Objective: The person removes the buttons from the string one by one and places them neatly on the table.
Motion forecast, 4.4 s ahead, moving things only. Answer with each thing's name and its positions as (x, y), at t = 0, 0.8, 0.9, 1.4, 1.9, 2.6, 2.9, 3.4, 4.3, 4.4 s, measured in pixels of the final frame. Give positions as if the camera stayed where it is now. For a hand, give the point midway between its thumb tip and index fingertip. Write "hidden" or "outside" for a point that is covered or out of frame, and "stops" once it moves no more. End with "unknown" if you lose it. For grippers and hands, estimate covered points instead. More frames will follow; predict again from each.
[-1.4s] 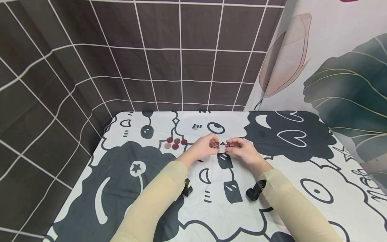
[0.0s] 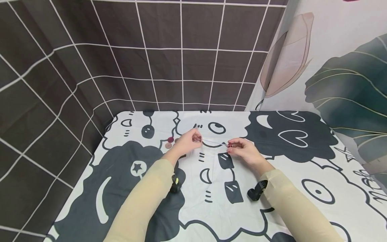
pink button: (200, 140) (195, 139) (194, 139) (190, 140) (188, 139) (184, 143) (184, 146) (184, 146) hidden hidden
left hand: (204, 141) (199, 141) (198, 140) (194, 140) (191, 141) (187, 145) (186, 148) (185, 149) (188, 145) (190, 144)

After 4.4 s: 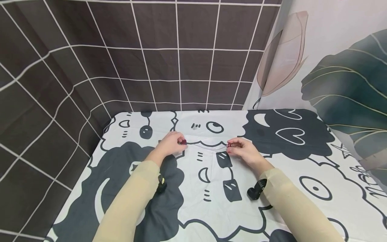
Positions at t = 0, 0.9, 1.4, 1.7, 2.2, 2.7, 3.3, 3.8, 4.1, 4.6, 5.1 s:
red button: (229, 145) (228, 145) (227, 145) (227, 144) (228, 144) (228, 144) (227, 144) (224, 144) (221, 144) (217, 141) (210, 141)
thin white string: (211, 149) (213, 150) (215, 150) (218, 149) hidden hidden hidden hidden hidden (223, 143) (221, 143)
left hand: (188, 144) (208, 139) (212, 141) (218, 142) (226, 142) (229, 144) (230, 145) (228, 146) (225, 145) (221, 143) (214, 143)

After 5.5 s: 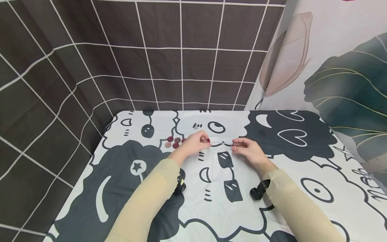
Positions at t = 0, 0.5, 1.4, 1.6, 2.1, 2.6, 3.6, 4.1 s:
red button: (208, 141) (204, 141) (196, 140) (194, 141) (191, 142) (185, 143) (175, 144) (172, 146)
thin white string: (221, 143) (218, 143) (215, 143) (214, 143) (214, 145) (215, 148) stops
left hand: (212, 142) (208, 142) (200, 142) (198, 143) (195, 144) (189, 145) (180, 146) (175, 148)

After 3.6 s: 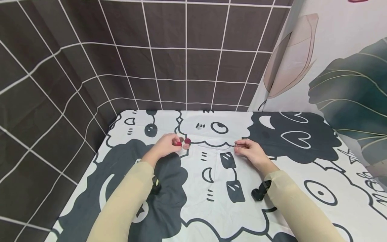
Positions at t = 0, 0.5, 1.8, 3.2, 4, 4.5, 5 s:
red button: (178, 144) (175, 145) (168, 148) hidden hidden (168, 150) (168, 150)
left hand: (182, 146) (178, 147) (171, 150) (188, 139) (202, 139) (211, 140) (219, 142)

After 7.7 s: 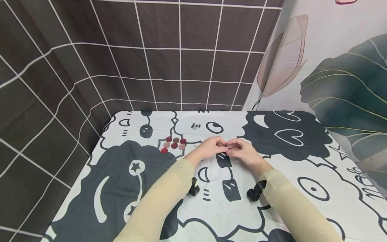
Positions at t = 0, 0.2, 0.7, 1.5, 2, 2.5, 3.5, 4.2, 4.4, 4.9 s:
dark brown button: (227, 147) (226, 146) (222, 145) (217, 142) (212, 140) (209, 140) (201, 140) (197, 138) (195, 137) (191, 137)
left hand: (230, 147) (230, 147) (226, 147) (221, 144) (217, 142) (213, 142) (205, 142) (201, 139) (200, 139) (195, 138)
right hand: (230, 149) (231, 149) (231, 148) (233, 149) (234, 149) (236, 147) (238, 147) stops

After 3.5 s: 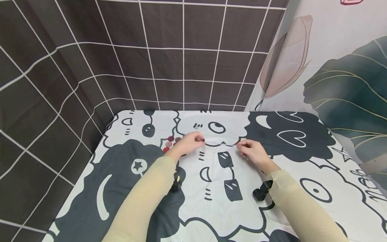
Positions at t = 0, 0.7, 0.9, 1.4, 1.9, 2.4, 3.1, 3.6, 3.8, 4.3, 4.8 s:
dark brown button: (203, 140) (199, 138) (197, 137) (193, 136) (189, 136) (185, 135) (182, 137) (178, 140) (176, 141) (175, 146) (174, 148)
left hand: (207, 142) (203, 139) (202, 138) (197, 137) (193, 137) (188, 136) (184, 138) (181, 142) (179, 143) (178, 148) (177, 150)

